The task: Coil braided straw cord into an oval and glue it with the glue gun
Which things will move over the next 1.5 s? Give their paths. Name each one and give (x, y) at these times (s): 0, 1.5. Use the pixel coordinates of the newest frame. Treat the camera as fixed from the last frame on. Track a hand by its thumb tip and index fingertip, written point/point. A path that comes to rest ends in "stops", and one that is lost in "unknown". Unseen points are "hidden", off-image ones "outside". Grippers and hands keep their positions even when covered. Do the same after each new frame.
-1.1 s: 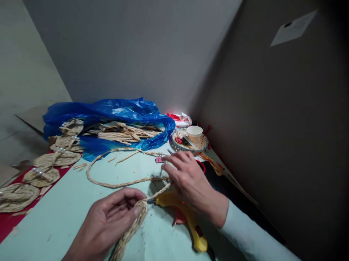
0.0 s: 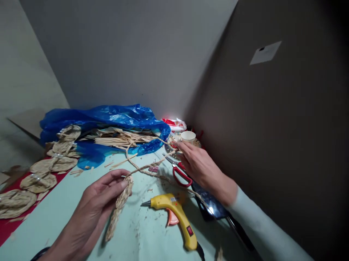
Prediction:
braided straw cord with oval coil: (120, 205) (136, 224)
left hand: (133, 178)/(127, 172) (141, 207)/(143, 195)
right hand: (180, 155)/(173, 150) (149, 161)/(134, 148)

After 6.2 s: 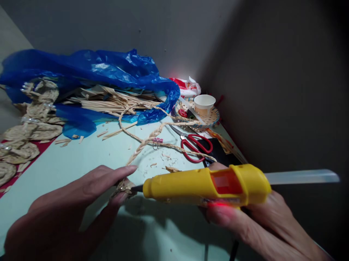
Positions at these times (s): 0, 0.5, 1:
right hand: (202, 215)/(192, 202) (208, 208)/(188, 194) (201, 204)/(199, 213)

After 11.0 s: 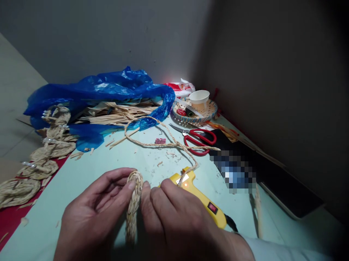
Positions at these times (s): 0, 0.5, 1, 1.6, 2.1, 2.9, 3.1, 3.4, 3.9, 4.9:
braided straw cord with oval coil: hidden (139, 203) (138, 203) (138, 202) (136, 193) (147, 184) (144, 187) (141, 193) (136, 201) (137, 201)

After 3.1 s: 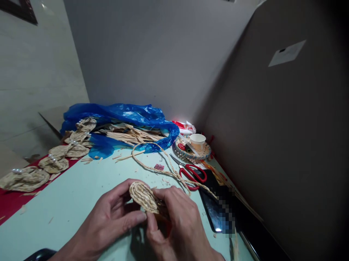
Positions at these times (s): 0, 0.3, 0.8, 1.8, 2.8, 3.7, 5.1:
braided straw cord with oval coil: (145, 198) (141, 203) (138, 205) (134, 211) (138, 207) (135, 205) (131, 204)
left hand: (150, 205)/(147, 192) (149, 209)/(146, 188) (147, 223)/(147, 191) (140, 190)/(137, 185) (141, 194)/(138, 184) (140, 198)/(136, 184) (142, 195)/(137, 186)

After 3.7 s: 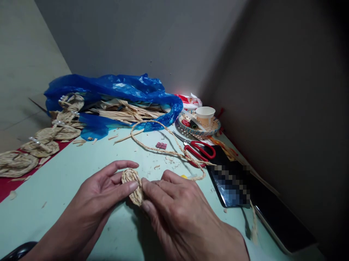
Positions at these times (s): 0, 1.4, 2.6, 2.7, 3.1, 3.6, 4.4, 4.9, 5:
braided straw cord with oval coil: (134, 188) (128, 187) (140, 197) (140, 197) (137, 193) (133, 186) (140, 186) stops
left hand: (139, 180)/(135, 165) (140, 177)/(135, 167) (145, 183)/(137, 171) (145, 183)/(138, 171) (147, 185)/(135, 168) (146, 182)/(136, 174) (143, 188)/(145, 178) (143, 188)/(144, 181) (143, 188)/(145, 181)
right hand: (145, 202)/(142, 203) (146, 194)/(137, 194) (150, 193)/(145, 198) (150, 193)/(144, 197) (154, 196)/(154, 203) (141, 192)/(149, 199) (151, 192)/(148, 190) stops

